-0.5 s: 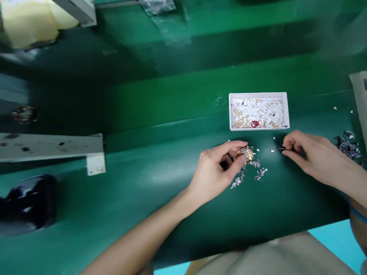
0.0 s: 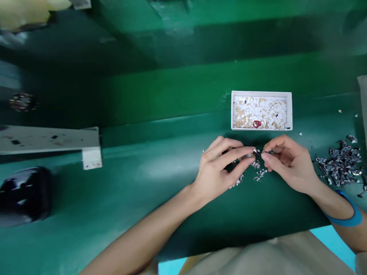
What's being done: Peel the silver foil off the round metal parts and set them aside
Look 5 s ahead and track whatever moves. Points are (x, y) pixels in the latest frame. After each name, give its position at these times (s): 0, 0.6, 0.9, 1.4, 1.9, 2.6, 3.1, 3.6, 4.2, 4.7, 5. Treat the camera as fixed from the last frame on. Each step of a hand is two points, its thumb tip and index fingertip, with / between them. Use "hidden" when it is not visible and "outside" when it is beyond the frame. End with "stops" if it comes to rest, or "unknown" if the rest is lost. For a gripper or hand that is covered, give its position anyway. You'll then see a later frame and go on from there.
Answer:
round gold metal part: (245, 157) (248, 153) (248, 154) (249, 155) (249, 156) (248, 156) (248, 155) (249, 157) (247, 155) (254, 164) (256, 158)
small dark silver foil piece: (264, 153) (260, 159) (258, 163) (258, 167) (259, 167) (259, 167) (258, 168) (260, 164) (261, 159) (258, 152) (256, 148)
left hand: (255, 161)/(256, 152) (255, 169)/(258, 166) (256, 168)/(259, 166) (259, 174)/(257, 171) (258, 173)/(258, 172) (258, 174)/(256, 170) (254, 171)/(258, 171) (246, 158)/(241, 169) (251, 160)/(248, 141) (254, 168)/(265, 157) (253, 159)/(256, 152)
right hand: (262, 157)/(267, 154) (257, 169)/(253, 162) (259, 168)/(255, 166) (260, 169)/(260, 174) (261, 168)/(261, 174) (262, 165)/(264, 172) (260, 167)/(263, 172) (262, 163)/(264, 169) (262, 158)/(266, 164) (259, 162)/(268, 171) (263, 165)/(263, 160)

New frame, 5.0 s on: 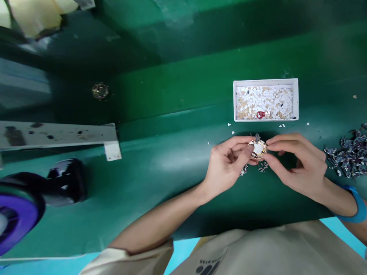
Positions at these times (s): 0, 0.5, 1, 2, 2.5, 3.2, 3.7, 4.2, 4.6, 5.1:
round gold metal part: (258, 149) (256, 153) (247, 160) (241, 154) (245, 154) (223, 142) (208, 144) (200, 143) (210, 146) (300, 89)
small dark silver foil piece: (257, 138) (262, 143) (264, 149) (260, 151) hidden hidden hidden hidden hidden hidden
left hand: (256, 150)/(258, 144) (259, 154)/(262, 140) (256, 152)/(262, 144) (256, 155)/(263, 147) (262, 162)/(260, 156) (240, 142)/(237, 137) (240, 142)/(245, 137) (240, 144)/(246, 140) (243, 145)/(248, 140) (245, 147)/(245, 145)
right hand: (265, 155)/(265, 150) (265, 149)/(262, 151) (263, 156)/(267, 149) (262, 155)/(269, 162) (263, 157)/(269, 158) (255, 137)/(256, 141) (249, 145)/(248, 147) (249, 142)/(251, 144) (254, 146)/(254, 145) (325, 86)/(333, 88)

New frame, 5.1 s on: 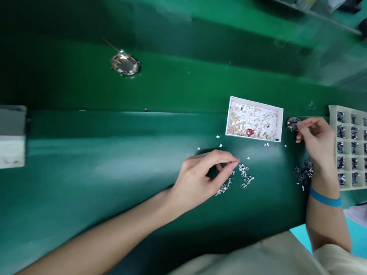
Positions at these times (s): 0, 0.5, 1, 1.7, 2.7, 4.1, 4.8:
round gold metal part: (293, 124) (340, 97) stops
round gold metal part: (125, 64) (125, 64) (125, 64) (125, 64) (255, 192) (243, 174) (245, 181)
left hand: (235, 163)/(237, 162) (235, 164)/(238, 166) (238, 168)/(242, 165) (154, 82)/(123, 58) (250, 176)/(256, 162) (246, 166)/(250, 158) (248, 173)/(254, 165)

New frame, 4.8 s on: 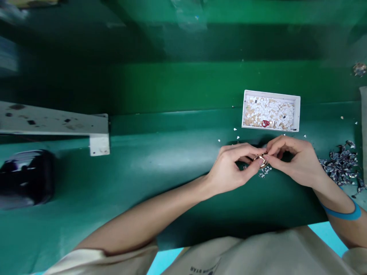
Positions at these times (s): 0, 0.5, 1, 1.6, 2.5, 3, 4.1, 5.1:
round gold metal part: (259, 160) (266, 152) (264, 154) (255, 159) (254, 167) (254, 169) (262, 159) (268, 163)
small dark silver foil piece: hidden hidden (302, 153) (275, 156) (276, 165) (274, 168) (272, 164) (270, 162)
left hand: (264, 161)/(269, 153) (258, 157)/(263, 157) (262, 160)/(265, 147) (267, 161)/(270, 159) (265, 169)/(267, 169) (261, 169)/(265, 169) (261, 163)/(268, 155) (260, 160)/(271, 156)
right hand: (265, 157)/(269, 158) (326, 160)/(326, 150) (301, 158)/(303, 154) (273, 159)/(276, 155) (272, 164)/(271, 167) (272, 166)/(269, 170) (270, 163)/(271, 168) (271, 164)/(266, 160)

